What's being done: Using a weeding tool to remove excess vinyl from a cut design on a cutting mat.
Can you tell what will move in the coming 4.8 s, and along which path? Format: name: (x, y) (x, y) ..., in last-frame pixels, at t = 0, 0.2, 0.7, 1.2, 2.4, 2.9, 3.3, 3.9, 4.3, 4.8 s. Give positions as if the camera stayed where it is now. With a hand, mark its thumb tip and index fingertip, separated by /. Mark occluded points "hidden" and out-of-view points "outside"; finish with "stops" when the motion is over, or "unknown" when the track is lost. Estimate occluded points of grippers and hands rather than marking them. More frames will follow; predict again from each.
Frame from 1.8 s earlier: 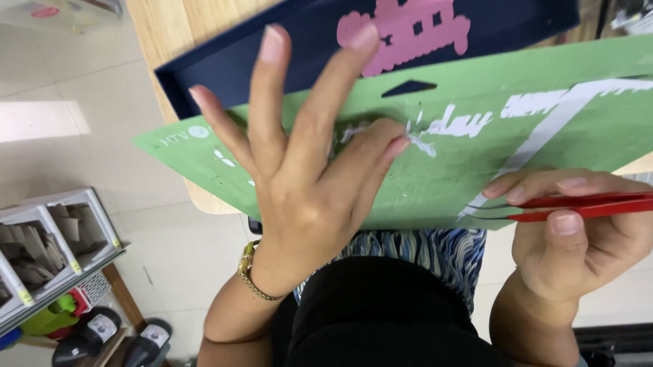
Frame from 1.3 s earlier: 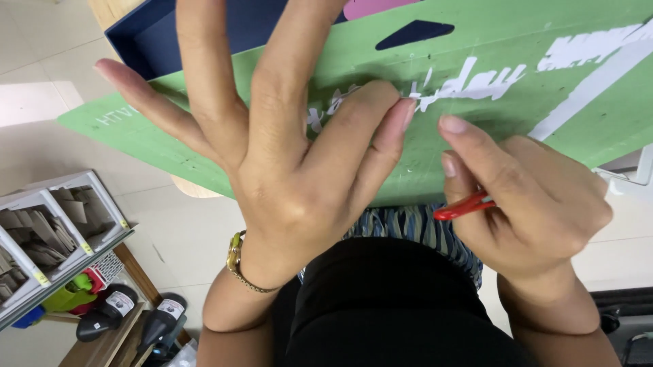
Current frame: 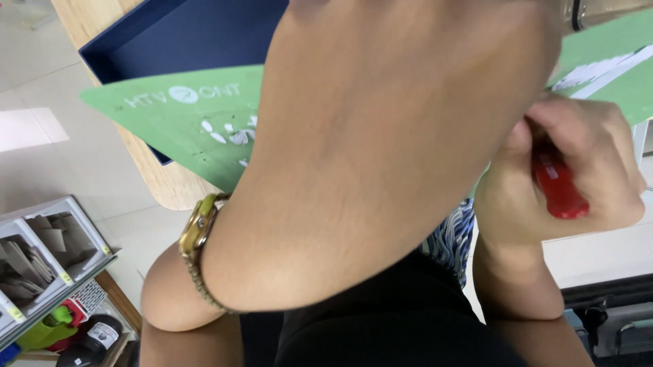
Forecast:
green cutting mat: (219, 127) (215, 144) (216, 177) (213, 169) (241, 156) (245, 169) (255, 179) (218, 211) (553, 235) (564, 234)
red tweezers: (553, 178) (554, 201) (554, 228) (563, 217) (615, 210) (594, 233) (605, 268) outside outside outside
left hand: (437, 39)/(417, 34) (409, 125)/(395, 108) (420, 204)/(409, 187) (423, 185)/(420, 183) (419, 136)/(435, 159) (413, 169)/(437, 201) (406, 184)/(433, 224) (463, 172)/(428, 244) (486, 204)/(439, 296) (514, 213)/(442, 298)
right hand: (519, 101)/(528, 103) (518, 112)/(519, 131) (515, 124)/(502, 150) (507, 126)/(514, 149) (534, 129)/(542, 161) (564, 157)/(557, 198) (551, 161)/(552, 220) outside (649, 333)/(639, 247) outside/(613, 228)

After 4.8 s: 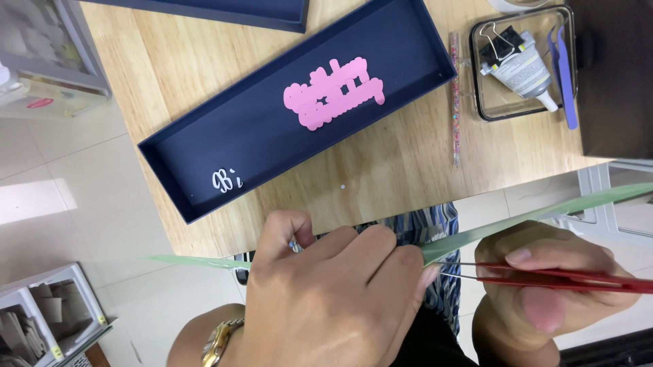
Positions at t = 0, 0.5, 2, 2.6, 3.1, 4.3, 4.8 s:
green cutting mat: (441, 247) (439, 248) (433, 243) (434, 244) (432, 245) (446, 210) (371, 200)
red tweezers: (556, 279) (558, 292) (552, 281) (550, 282) (549, 281) (529, 235) (570, 212)
left hand: (415, 237)/(378, 294) (417, 244)/(383, 287) (414, 236)/(376, 283) (416, 241)/(373, 284) (417, 241)/(372, 287) (415, 206)/(374, 238) (350, 165)/(319, 196)
right hand: (539, 320)/(519, 253) (535, 332)/(515, 274) (510, 319)/(492, 259) (517, 322)/(497, 264) (517, 321)/(497, 264) (477, 256)/(496, 214) (552, 225)/(535, 191)

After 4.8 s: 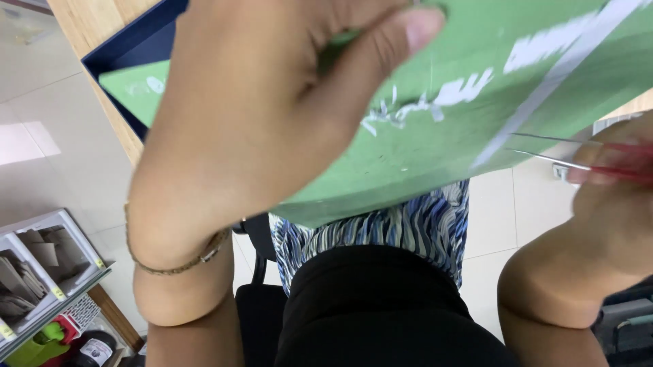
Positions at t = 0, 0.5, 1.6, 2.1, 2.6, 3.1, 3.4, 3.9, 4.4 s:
green cutting mat: (418, 133) (467, 153) (503, 165) (508, 163) stops
red tweezers: (612, 163) (605, 217) (442, 306) (438, 303) (439, 303) (454, 301) (450, 297) (444, 303) (444, 304)
left hand: (392, 79)/(341, 127) (369, 39)/(293, 123) (323, 222)/(350, 213) (339, 253)/(367, 222) (341, 250)/(370, 228) (324, 235)/(349, 197) (328, 235)/(347, 182) (336, 250)/(348, 180) (332, 250)/(343, 180)
right hand: (588, 177)/(572, 138) (630, 287)/(620, 195) (415, 314)/(457, 307) (409, 309)/(433, 317) (407, 302)/(429, 281) (427, 308)/(455, 309) (417, 291)/(456, 299) (413, 299)/(446, 310) (412, 298)/(447, 308)

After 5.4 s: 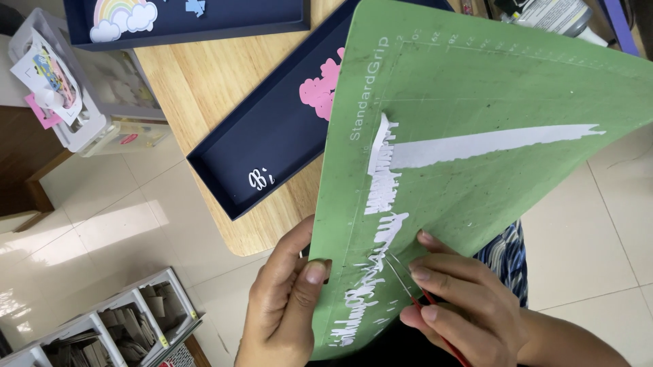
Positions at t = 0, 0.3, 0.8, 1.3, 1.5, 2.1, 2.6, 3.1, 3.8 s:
green cutting mat: (454, 186) (457, 188) (457, 194) (463, 201) (462, 199) (465, 207) (373, 215) (283, 219) (240, 286)
red tweezers: (428, 308) (430, 309) (431, 311) (436, 314) (437, 315) (437, 321) (593, 282) (588, 153) outside
left hand: (320, 264)/(332, 214) (320, 267)/(327, 218) (321, 268)/(327, 219) (322, 270)/(328, 219) (320, 274)/(325, 224) (323, 283)/(327, 230) (197, 258)/(215, 212) (99, 269)/(108, 233) (95, 316)/(87, 286)
right hand: (407, 311)/(427, 306) (415, 312)/(431, 310) (412, 303)/(418, 319) (414, 310)/(430, 318) (419, 309)/(435, 314) (416, 322)/(438, 321) (547, 266)/(571, 241) (605, 143)/(570, 118) (631, 168)/outside

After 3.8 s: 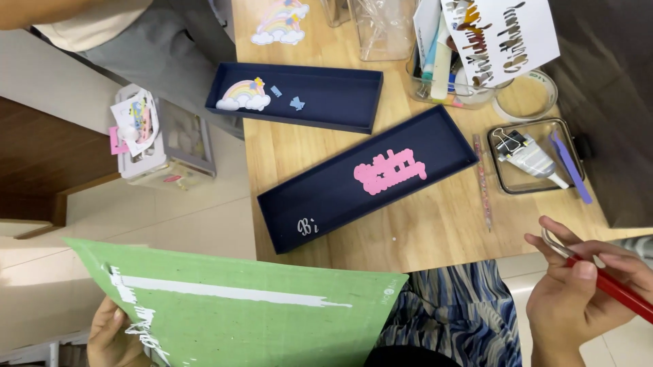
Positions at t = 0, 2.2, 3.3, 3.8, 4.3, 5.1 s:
green cutting mat: (250, 326) (272, 291) (395, 288) (385, 301) (395, 297) (392, 294)
red tweezers: (607, 283) (424, 231) hidden hidden hidden hidden
left hand: (122, 315)/(127, 285) (150, 287)/(160, 257) (360, 212)/(387, 196) (368, 216)/(401, 197) (377, 218)/(409, 197) (384, 214)/(415, 189)
right hand: (580, 260)/(608, 257) (518, 186)/(512, 180) (412, 271)/(405, 249) (402, 257)/(402, 248) (410, 259)/(411, 250) (414, 255)/(412, 246)

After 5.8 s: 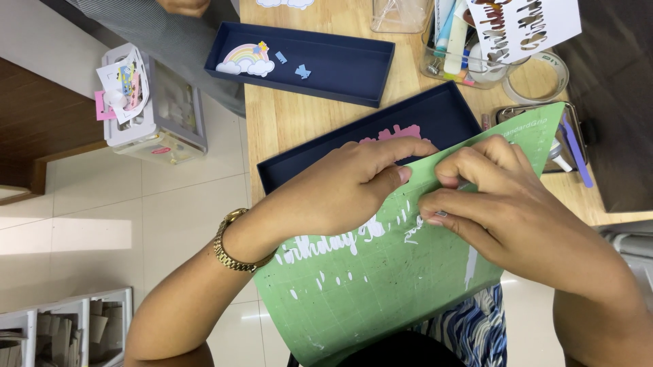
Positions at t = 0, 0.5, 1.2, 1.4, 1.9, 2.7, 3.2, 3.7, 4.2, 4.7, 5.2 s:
green cutting mat: (406, 255) (410, 247) (435, 237) (436, 236) (437, 232) (391, 225) (401, 231) (411, 236) stops
left hand: (405, 171)/(437, 148) (388, 174)/(426, 151) (397, 182)/(429, 153) (398, 183)/(430, 153) (397, 178)/(427, 151) (340, 137)/(364, 120) (320, 157)/(322, 140) (375, 177)/(356, 157) (381, 178)/(367, 166) (357, 163)/(363, 160) (356, 165)/(360, 149)
right hand: (432, 216)/(428, 214) (413, 234)/(424, 222) (425, 227)/(436, 213) (427, 226)/(439, 212) (437, 217)/(444, 207) (493, 195)/(498, 154) (504, 191)/(497, 179) (516, 203)/(514, 192) (518, 203)/(515, 195) stops

